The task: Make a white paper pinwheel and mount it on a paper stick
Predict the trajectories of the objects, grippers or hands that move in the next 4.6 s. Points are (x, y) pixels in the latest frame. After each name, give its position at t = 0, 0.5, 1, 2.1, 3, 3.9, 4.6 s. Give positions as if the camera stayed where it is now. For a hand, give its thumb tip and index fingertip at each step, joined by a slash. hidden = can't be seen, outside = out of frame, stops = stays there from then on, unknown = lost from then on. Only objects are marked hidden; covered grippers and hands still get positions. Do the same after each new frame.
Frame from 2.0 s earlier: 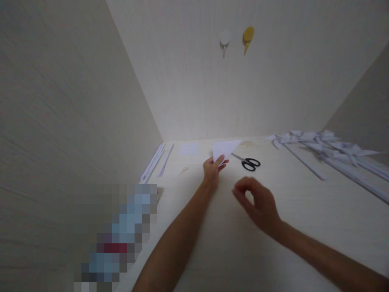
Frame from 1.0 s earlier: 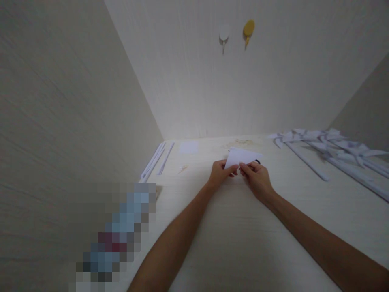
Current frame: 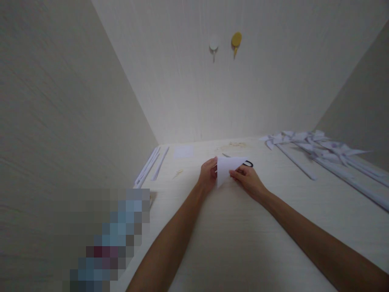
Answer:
creased white paper square: (227, 165) (226, 166) (229, 168) (227, 167) (225, 165) (229, 163) (215, 155)
left hand: (218, 158)/(222, 161) (218, 161)/(224, 163) (229, 175)/(229, 168) (220, 165)/(219, 163) (225, 167)/(222, 161) (224, 165)/(226, 165) (214, 162)/(213, 165)
right hand: (229, 172)/(232, 176) (230, 171)/(231, 173) (238, 164)/(233, 166) (235, 165)/(233, 164) (233, 164)/(230, 163) (236, 163)/(233, 163) (242, 168)/(242, 165)

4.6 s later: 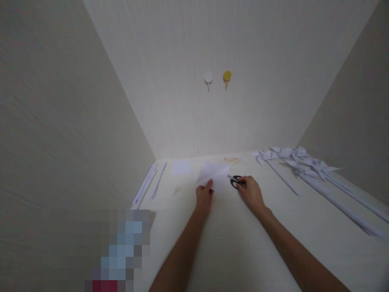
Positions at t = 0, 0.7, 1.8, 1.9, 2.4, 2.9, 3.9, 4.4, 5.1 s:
creased white paper square: (213, 174) (203, 165) (217, 154) stops
black-handled scissors: (233, 179) (240, 178) (232, 187) stops
left hand: (212, 180)/(212, 183) (209, 172)/(208, 175) (220, 163)/(220, 164) stops
right hand: (238, 184)/(238, 181) (238, 187)/(234, 190) (231, 194)/(238, 205) stops

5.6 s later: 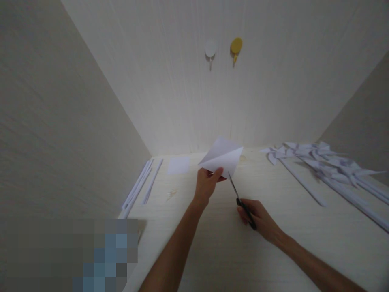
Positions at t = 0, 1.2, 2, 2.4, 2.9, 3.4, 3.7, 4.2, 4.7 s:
creased white paper square: (221, 156) (221, 156) (221, 156) (221, 156) (224, 158) (227, 160) (226, 159) (228, 160) (232, 163)
left hand: (224, 169)/(224, 166) (223, 168)/(223, 166) (223, 168)/(223, 166) (223, 168)/(222, 165) (226, 170)/(225, 167) (228, 172)/(228, 168) (228, 172)/(227, 169) (230, 174)/(229, 170) (233, 176)/(234, 172)

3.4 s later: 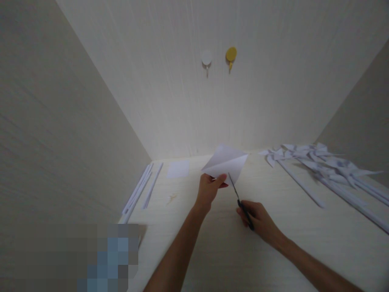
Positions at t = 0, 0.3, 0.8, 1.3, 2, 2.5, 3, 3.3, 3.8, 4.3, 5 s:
creased white paper square: (226, 163) (224, 162) (227, 163) (231, 166) (229, 164) (229, 165) (228, 165) (230, 165) (229, 165) (229, 165) (214, 169)
left hand: (227, 175)/(227, 171) (227, 175)/(226, 172) (229, 177)/(228, 173) (232, 179)/(233, 175) (231, 178)/(231, 175) (232, 179)/(231, 175) (231, 179)/(232, 175) (233, 179)/(232, 175) (232, 180)/(232, 175) (232, 179)/(231, 174) (204, 175)/(200, 180)

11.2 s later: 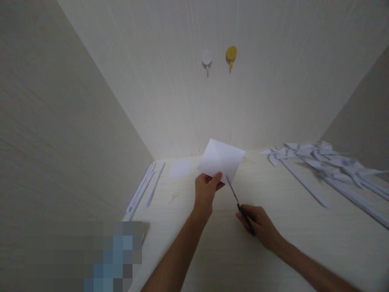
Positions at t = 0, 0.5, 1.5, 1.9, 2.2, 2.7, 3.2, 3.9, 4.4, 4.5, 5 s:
creased white paper square: (221, 161) (222, 160) (226, 164) (224, 164) (224, 165) (221, 162) (226, 165) (230, 169) stops
left hand: (222, 172)/(221, 173) (224, 173)/(224, 173) (227, 176)/(227, 175) (226, 176)/(225, 174) (220, 173)/(219, 170) (219, 172)/(218, 170) (224, 175)/(222, 171) (228, 177)/(228, 171) stops

